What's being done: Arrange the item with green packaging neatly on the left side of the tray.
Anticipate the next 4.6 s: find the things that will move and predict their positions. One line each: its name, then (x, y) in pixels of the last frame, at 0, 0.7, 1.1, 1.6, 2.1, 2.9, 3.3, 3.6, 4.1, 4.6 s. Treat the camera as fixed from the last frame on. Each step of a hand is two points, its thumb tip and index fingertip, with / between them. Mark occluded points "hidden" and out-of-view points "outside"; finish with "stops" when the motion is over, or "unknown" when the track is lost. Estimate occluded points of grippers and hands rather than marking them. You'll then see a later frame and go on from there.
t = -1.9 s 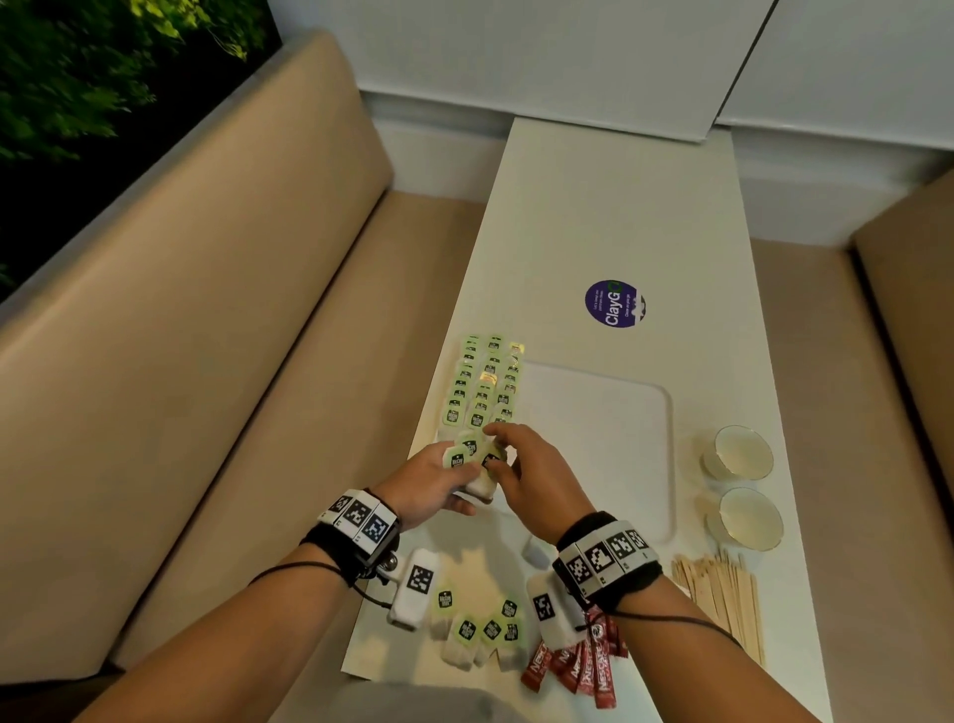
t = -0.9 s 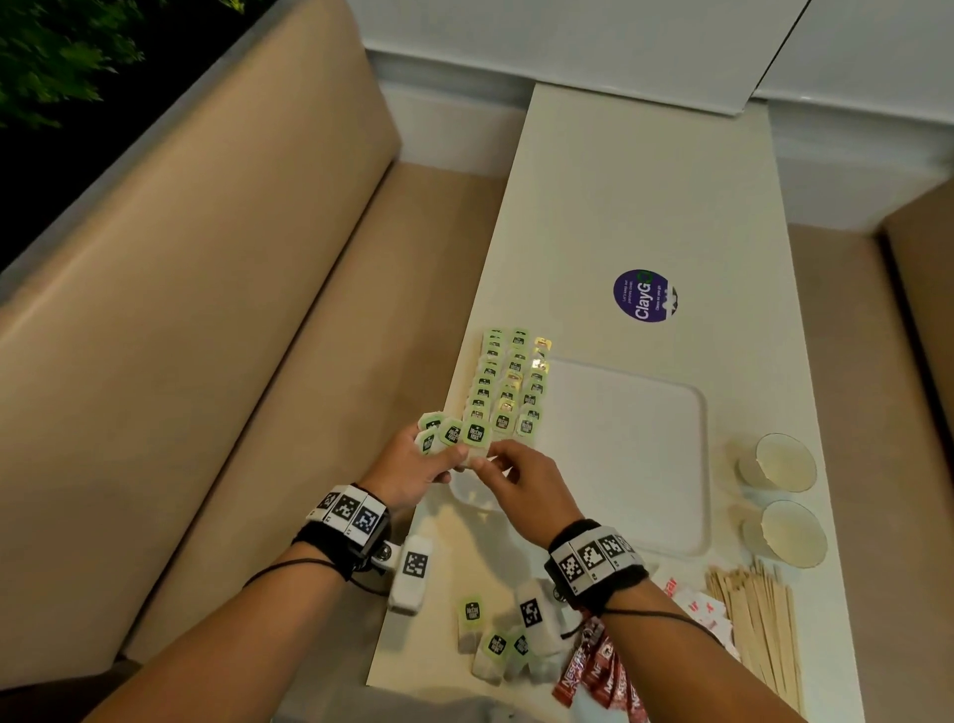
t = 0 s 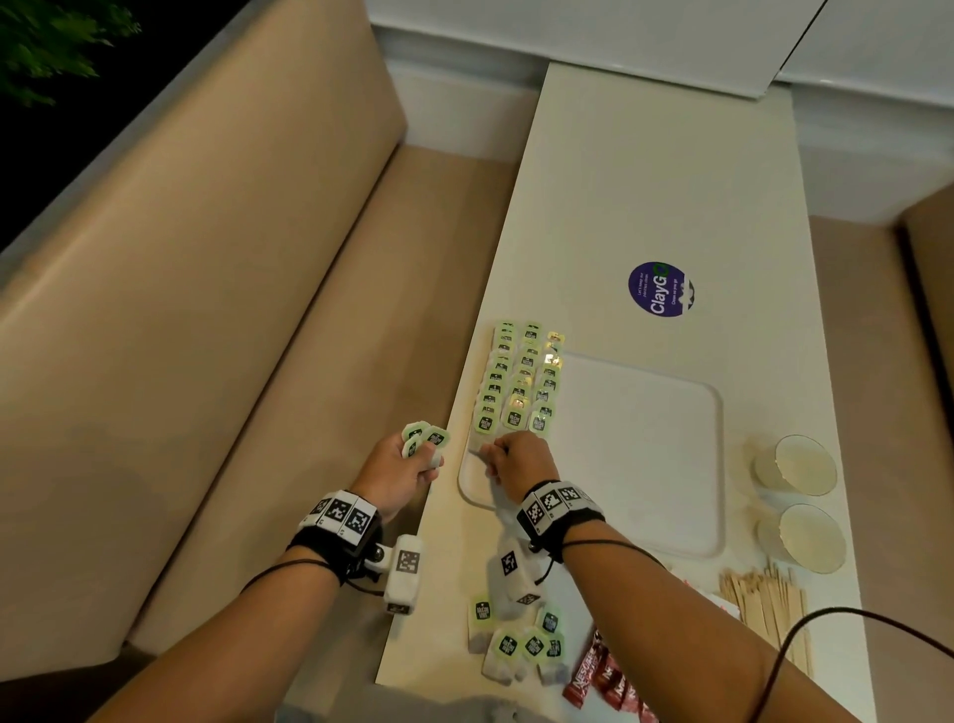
green tea bag: (435, 441) (471, 447) (505, 455) (514, 441) stops
green tea bag: (413, 443) (438, 445) (468, 453) (455, 440) (460, 450) (515, 455) (529, 467) (547, 452) (539, 446) (541, 443)
green tea bag: (416, 431) (436, 435) (472, 441) (461, 432) (472, 439) (485, 452) (495, 463) (486, 461) (494, 459) (461, 438)
left hand: (429, 445)/(436, 440) (464, 448)/(463, 445) (496, 455)/(493, 449) (467, 452)/(475, 450) (477, 460)/(469, 449) (505, 458)/(506, 455) (516, 471)/(515, 469) (505, 467)/(505, 469) (511, 468)/(512, 466) (477, 463)/(474, 447)
right hand: (485, 446)/(489, 474) (486, 452)/(487, 478) (508, 471)/(508, 490) (521, 454)/(522, 480) (520, 451)/(528, 481) (522, 468)/(521, 484) (536, 481)/(535, 496) (551, 464)/(552, 484) (542, 460)/(555, 490) (531, 454)/(556, 479)

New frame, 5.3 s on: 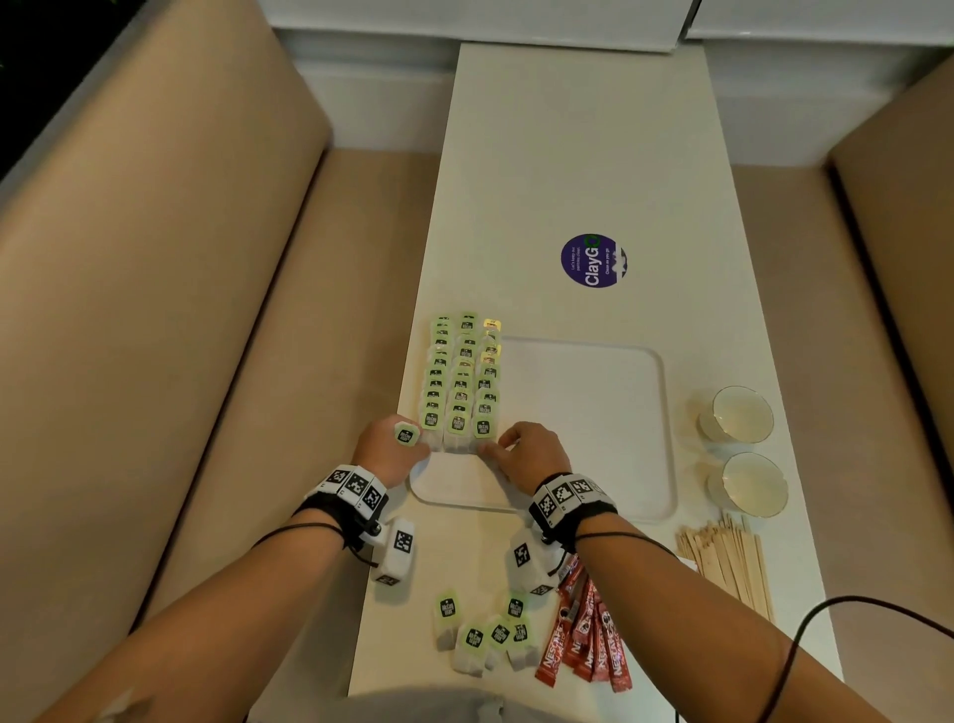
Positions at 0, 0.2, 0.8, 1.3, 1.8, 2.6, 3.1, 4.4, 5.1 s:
green tea bag: (405, 434) (404, 429) (407, 424) (407, 426) (434, 462) (425, 450) stops
green tea bag: (520, 639) (520, 639) (520, 639) (520, 639) (520, 639) (520, 639) hidden hidden (529, 606)
green tea bag: (498, 637) (498, 637) (498, 637) (498, 637) (498, 637) (498, 637) (498, 637) (498, 637) (504, 595)
left hand: (425, 452)/(419, 440) (430, 442)/(416, 433) (427, 437)/(416, 425) (427, 446)/(420, 428) (446, 488)/(451, 451) (419, 462)/(417, 465) (422, 451)/(411, 450) (499, 646)/(498, 617) (499, 594)/(492, 594)
right hand: (476, 439)/(504, 450) (484, 433)/(505, 419) (483, 426)/(500, 404) (482, 426)/(502, 422) (448, 453)/(451, 465) (453, 467)/(453, 478) (484, 486)/(479, 492) (518, 666)/(510, 591) (516, 628)/(521, 595)

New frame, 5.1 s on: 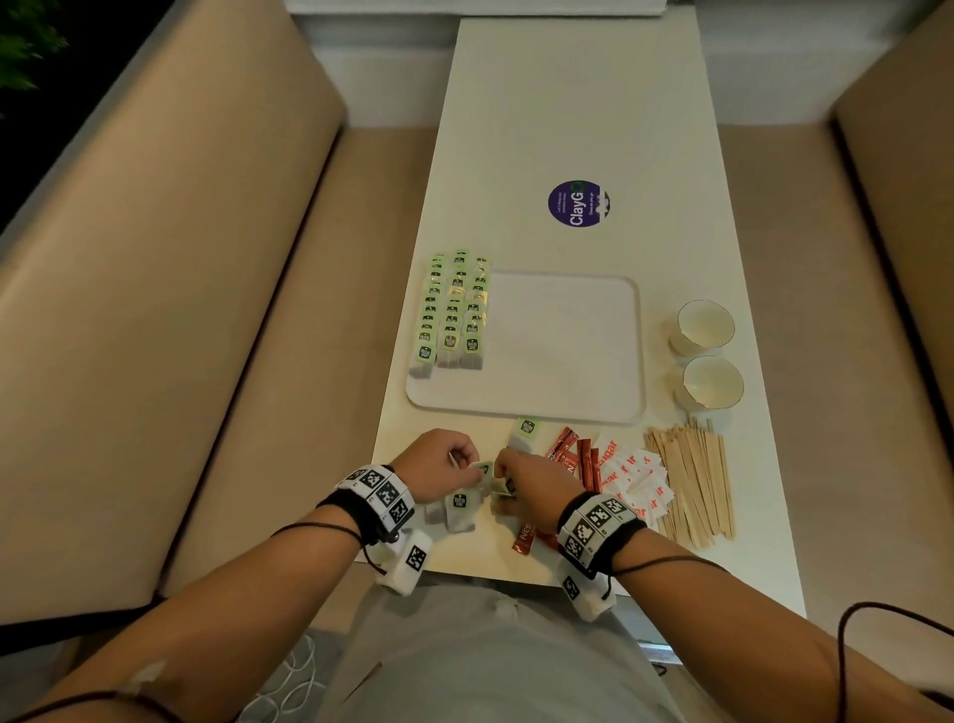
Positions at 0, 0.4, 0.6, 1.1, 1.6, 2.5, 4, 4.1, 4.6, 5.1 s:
green tea bag: (523, 432) (523, 432) (522, 434) (519, 439) (517, 435) (455, 390) (447, 358) (446, 358) (444, 349) (444, 349)
green tea bag: (507, 487) (507, 466) (494, 447) (472, 426) (462, 435) (422, 392) (395, 356) (396, 357) (412, 365) (441, 377)
green tea bag: (483, 473) (478, 441) (475, 444) hidden hidden hidden hidden hidden hidden (424, 375)
left hand: (479, 473)/(473, 470) (475, 440)/(469, 440) (479, 448)/(481, 443) (482, 445)/(489, 433) (476, 453)/(480, 444) (444, 392)/(444, 398) (413, 364)/(413, 372) (413, 366)/(411, 373) (425, 377)/(432, 368) (437, 387)/(443, 368)
right hand: (494, 501)/(500, 476) (508, 464)/(501, 463) (500, 448)/(497, 443) (516, 435)/(521, 424) (511, 447)/(512, 452) (462, 391)/(479, 374) (454, 370)/(458, 388) (454, 370)/(458, 387) (442, 365)/(449, 383) (441, 393)/(452, 403)

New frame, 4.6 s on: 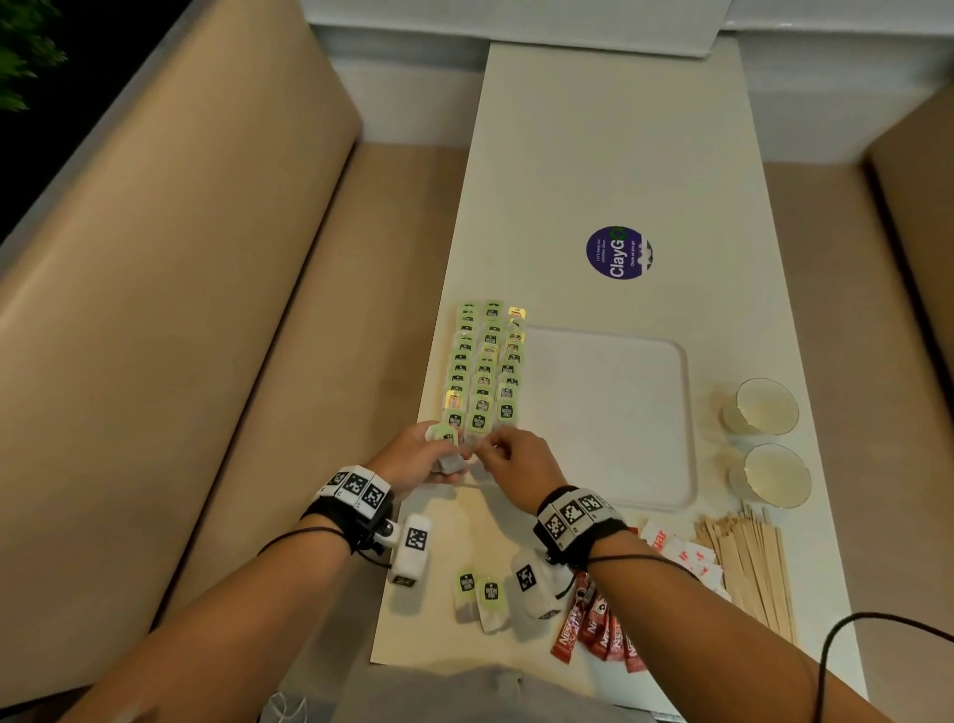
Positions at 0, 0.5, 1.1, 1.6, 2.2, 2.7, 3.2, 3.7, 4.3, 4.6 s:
green tea bag: (444, 441) (478, 458) (501, 431) stops
green tea bag: hidden (443, 448) (444, 439) (448, 440) (447, 438) (443, 439) (407, 435) (416, 438) (462, 446) (474, 436)
left hand: (458, 453)/(465, 441) (472, 468)/(478, 445) (470, 459)/(473, 446) (460, 471)/(477, 456) (467, 457)/(468, 446) (468, 463)/(468, 447) (406, 453)/(420, 439) (416, 455)/(427, 445) (460, 463)/(460, 452) (455, 456)/(451, 447)
right hand: (477, 441)/(484, 462) (477, 475)/(487, 484) (506, 441)/(511, 457) (515, 442)/(520, 463) (522, 439)/(526, 456) (468, 464)/(490, 488) (461, 451)/(476, 472) (448, 449)/(471, 470) (468, 467)/(485, 486) (481, 455)/(492, 477)

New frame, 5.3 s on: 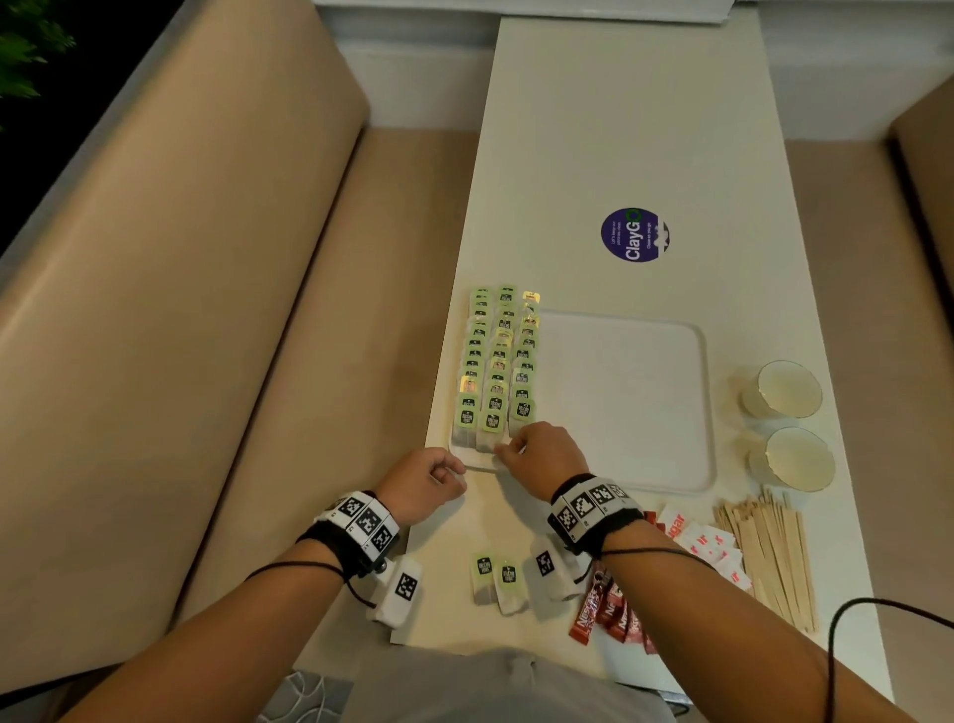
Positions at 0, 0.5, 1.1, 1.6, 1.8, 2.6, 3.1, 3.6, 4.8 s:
green tea bag: (510, 583) (510, 583) (514, 587) (521, 575) (522, 537) (514, 457) (513, 449) (520, 426) (520, 422)
green tea bag: (483, 575) (483, 575) (483, 575) (475, 541) (482, 522) (478, 465) (476, 456) (464, 467) (484, 437)
left hand: (463, 483)/(462, 476) (484, 570)/(495, 539) (481, 577)/(482, 555) (479, 545)/(491, 544) (482, 524)/(500, 521) (502, 475)/(498, 481) (496, 458)/(495, 470) (476, 456)/(486, 441) (488, 449)/(488, 429)
right hand: (500, 446)/(516, 465) (505, 556)/(505, 536) (511, 585)/(507, 548) (523, 567)/(528, 554) (517, 538)/(526, 528) (512, 460)/(510, 442) (516, 457)/(524, 469) (524, 435)/(536, 445) (495, 451)/(500, 454)

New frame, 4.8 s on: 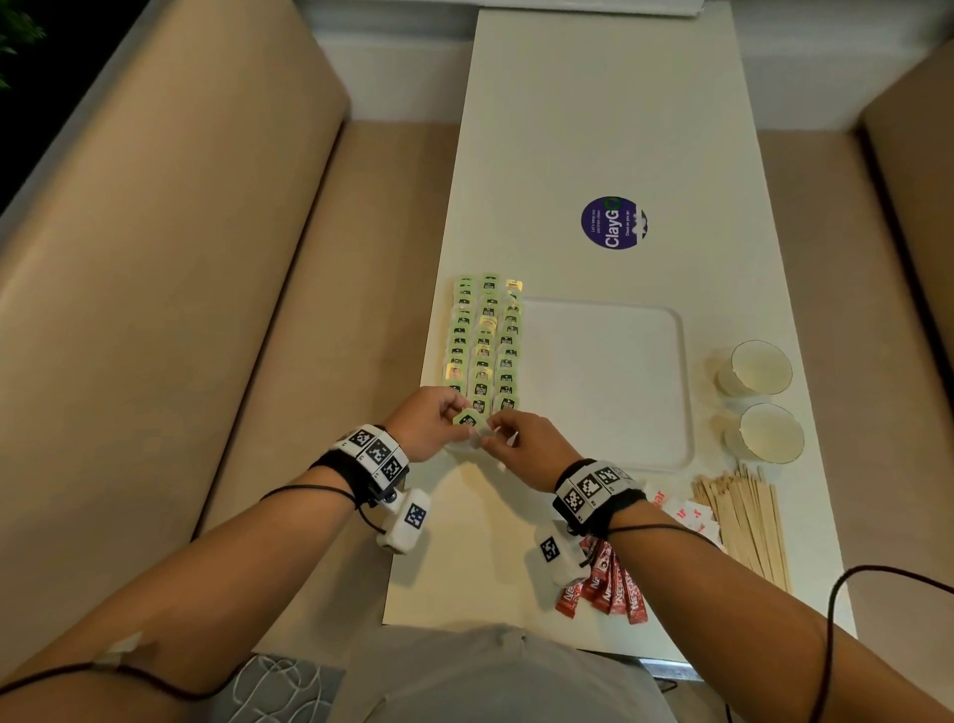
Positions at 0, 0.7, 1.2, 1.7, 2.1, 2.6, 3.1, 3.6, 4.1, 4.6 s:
green tea bag: (470, 422) (503, 425) (476, 424) stops
left hand: (473, 433)/(473, 413) (481, 432)/(475, 394) (453, 422)/(459, 398) (445, 412)/(437, 401) (458, 420)/(444, 403) (434, 398)/(435, 385) (442, 375)/(438, 355) (451, 350)/(441, 332) (457, 325)/(443, 313) (458, 313)/(445, 301)
right hand: (480, 434)/(486, 437) (504, 433)/(519, 448) (480, 437)/(499, 456) (520, 408)/(530, 397) (506, 419)/(516, 409) (514, 405)/(506, 398) (514, 389)/(505, 374) (511, 364)/(502, 345) (504, 338)/(500, 324) (501, 317)/(500, 307)

